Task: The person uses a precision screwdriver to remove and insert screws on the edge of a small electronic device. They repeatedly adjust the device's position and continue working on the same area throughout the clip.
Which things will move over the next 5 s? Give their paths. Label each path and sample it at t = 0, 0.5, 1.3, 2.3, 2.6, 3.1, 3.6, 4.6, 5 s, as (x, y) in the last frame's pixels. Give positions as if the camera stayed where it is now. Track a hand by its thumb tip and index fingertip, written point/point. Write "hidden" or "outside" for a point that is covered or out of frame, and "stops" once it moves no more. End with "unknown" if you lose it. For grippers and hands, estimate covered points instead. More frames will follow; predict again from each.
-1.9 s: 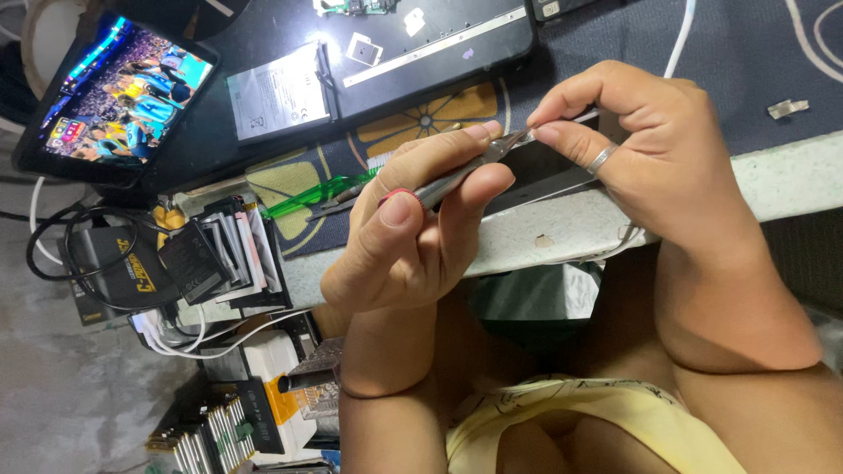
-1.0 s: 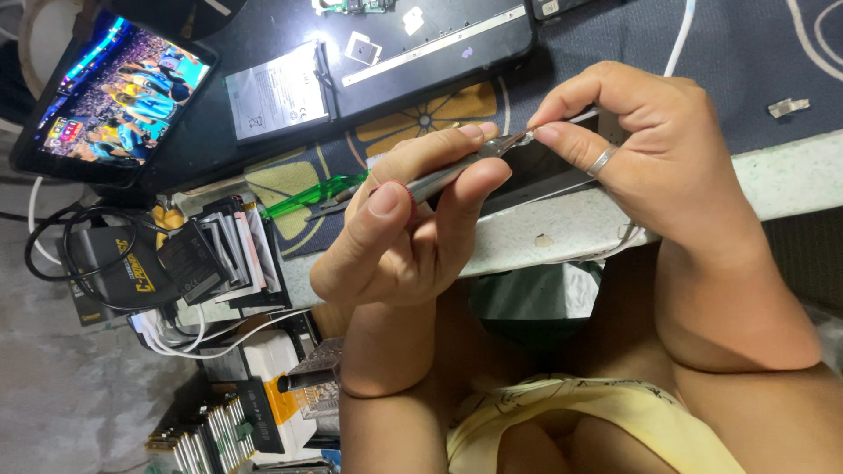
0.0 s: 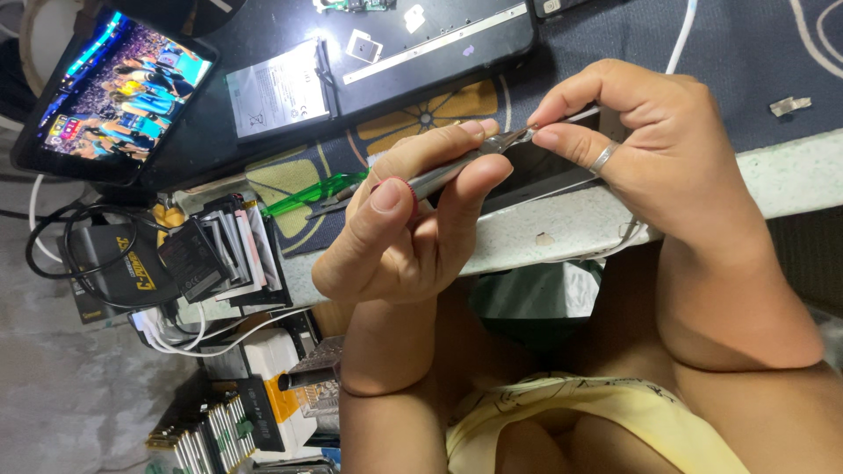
silver precision screwdriver with red cap: (445, 172) (409, 192) (436, 191) (437, 185) stops
left hand: (488, 176)/(389, 188) (457, 192)/(341, 215) (483, 193)/(390, 210) stops
right hand: (539, 136)/(547, 119) (545, 124)/(550, 125) (564, 118)/(552, 119) (563, 117)/(552, 122) (561, 119)/(552, 122) (562, 121)/(550, 125) (565, 119)/(551, 126) (556, 133)/(552, 125) (553, 133)/(551, 126)

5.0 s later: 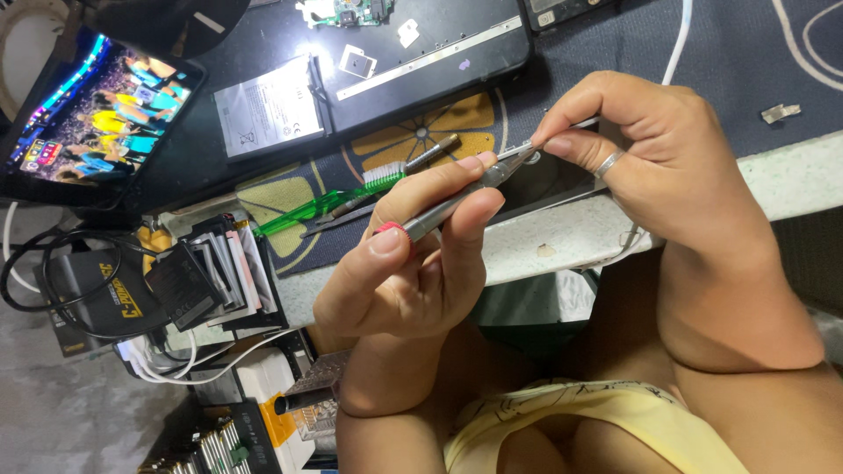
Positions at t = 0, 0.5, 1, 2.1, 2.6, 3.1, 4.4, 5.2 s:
silver precision screwdriver with red cap: (448, 204) (446, 203) (447, 204) (466, 204) (463, 203) (408, 248) (451, 226) (457, 225)
white-framed phone screen assembly: (545, 182) (545, 181) (545, 181) (548, 180) (549, 181) (520, 200) (502, 226) (502, 226)
left hand: (490, 210)/(394, 231) (487, 210)/(391, 231) (488, 208)/(391, 232) (505, 200)/(437, 210) (502, 205)/(463, 192) (459, 233)/(317, 294) (487, 231)/(395, 230) (491, 226)/(421, 212)
right hand: (550, 143)/(548, 136) (552, 143)/(550, 136) (552, 143)/(550, 136) (555, 141)/(550, 134) (551, 150)/(550, 130) (538, 182)/(572, 122) (509, 228)/(544, 174) (511, 229)/(541, 176)

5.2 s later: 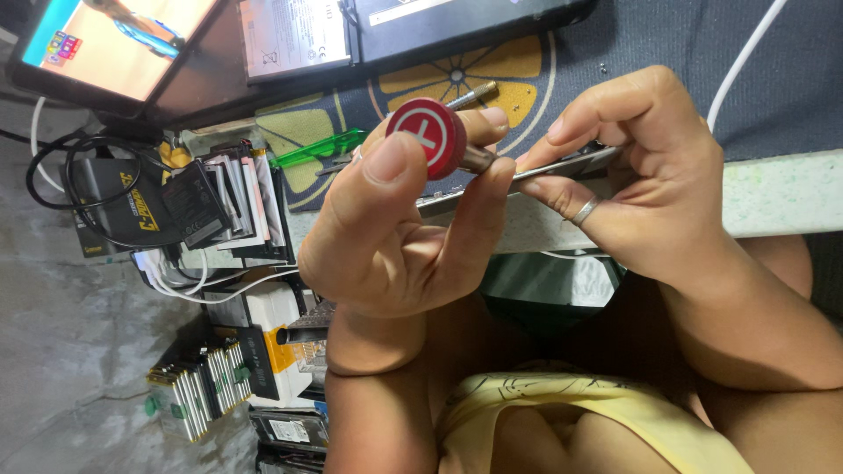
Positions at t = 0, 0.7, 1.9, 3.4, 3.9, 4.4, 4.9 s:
silver precision screwdriver with red cap: (461, 154) (464, 152) (469, 157) (472, 155) (475, 155) (479, 148) (491, 142)
left hand: (504, 168)/(415, 119) (509, 167)/(422, 117) (507, 168)/(436, 118) (513, 180)/(444, 138) (516, 172)/(456, 128) (513, 181)/(466, 126) (530, 173)/(502, 134)
right hand: (528, 186)/(573, 127) (526, 184)/(569, 130) (530, 183)/(557, 119) (523, 186)/(572, 103) (527, 188)/(572, 108) (524, 189)/(571, 110) (528, 186)/(577, 114)

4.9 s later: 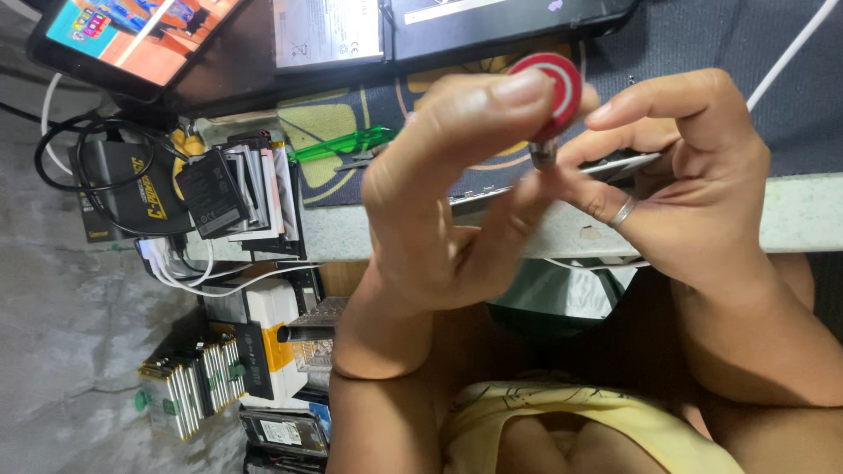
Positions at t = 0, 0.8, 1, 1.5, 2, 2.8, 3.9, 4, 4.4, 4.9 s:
silver precision screwdriver with red cap: (544, 129) (625, 127) (282, 164) (388, 113) (400, 81) (365, 72) (484, 177) (484, 177) (496, 187) (456, 133)
white-framed phone screen assembly: (551, 183) (624, 164) (538, 165) (573, 143) (599, 119) (586, 122) (594, 168) (593, 167) (578, 171) (607, 186)
left hand: (578, 164)/(561, 119) (586, 164)/(581, 120) (486, 168)/(473, 121) (454, 119)/(437, 105) (468, 103)/(460, 30) (441, 95)/(453, 64) (498, 186)/(498, 165) (499, 188)/(495, 166) (493, 200)/(500, 170) (498, 167)/(493, 138)
right hand: (559, 183)/(616, 113) (568, 172)/(628, 103) (577, 154)/(635, 98) (660, 89)/(725, 31) (709, 98)/(775, 33) (759, 70)/(742, 54) (623, 174)/(645, 121) (609, 175)/(643, 133) (590, 165)/(613, 151) (622, 194)/(634, 180)

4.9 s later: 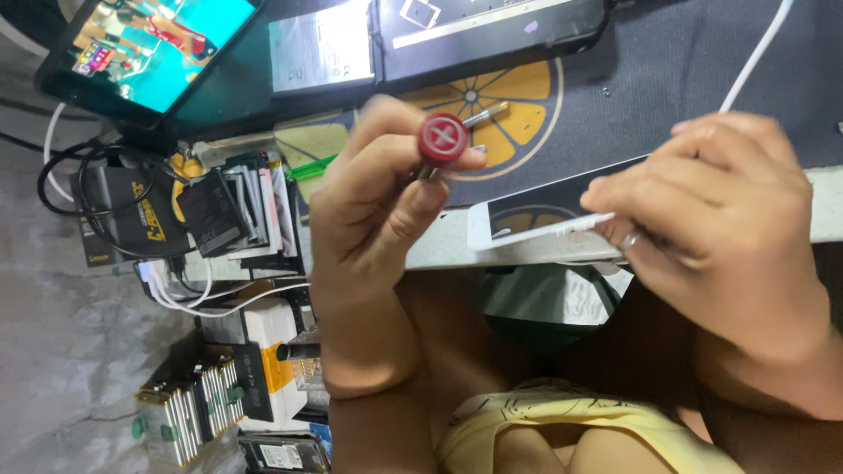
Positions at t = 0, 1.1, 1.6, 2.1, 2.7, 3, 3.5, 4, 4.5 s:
silver precision screwdriver with red cap: (435, 158) (548, 105) (522, 99) (459, 100) (468, 127) (467, 128) (465, 123) (467, 130) (468, 134)
white-framed phone screen assembly: (580, 200) (582, 208) (587, 208) (591, 195) (590, 174) stops
left hand: (474, 188)/(469, 161) (550, 114)/(522, 110) (530, 105)/(489, 117) (441, 107)/(388, 119) (439, 124)/(387, 123) (439, 127)/(386, 132) (440, 117)/(386, 127) (444, 128)/(388, 134) (450, 135)/(394, 142)
right hand: (595, 208)/(603, 195) (647, 256)/(600, 210) (594, 259)/(607, 195) (581, 225)/(621, 166) (597, 129)/(622, 93) (596, 129)/(618, 96) (599, 120)/(622, 101) (595, 123)/(625, 109) (601, 125)/(626, 110)

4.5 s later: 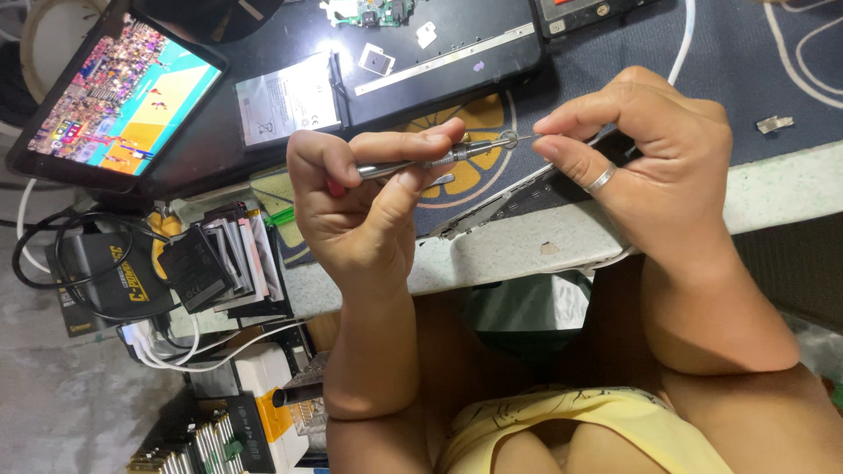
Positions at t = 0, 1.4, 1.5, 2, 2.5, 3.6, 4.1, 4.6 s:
silver precision screwdriver with red cap: (421, 162) (427, 161) (425, 160) (408, 212) (444, 228) (452, 220) (447, 218) (444, 215)
left hand: (406, 165)/(355, 176) (399, 165)/(351, 170) (398, 168)/(348, 164) (423, 220)/(321, 210) (456, 230)/(376, 248) (483, 208)/(407, 232) (474, 211)/(397, 229) (470, 210)/(390, 224)
right hand: (539, 142)/(557, 126) (559, 133)/(557, 126) (559, 132)/(558, 125) (548, 136)/(557, 126) (543, 138)/(556, 123) stops

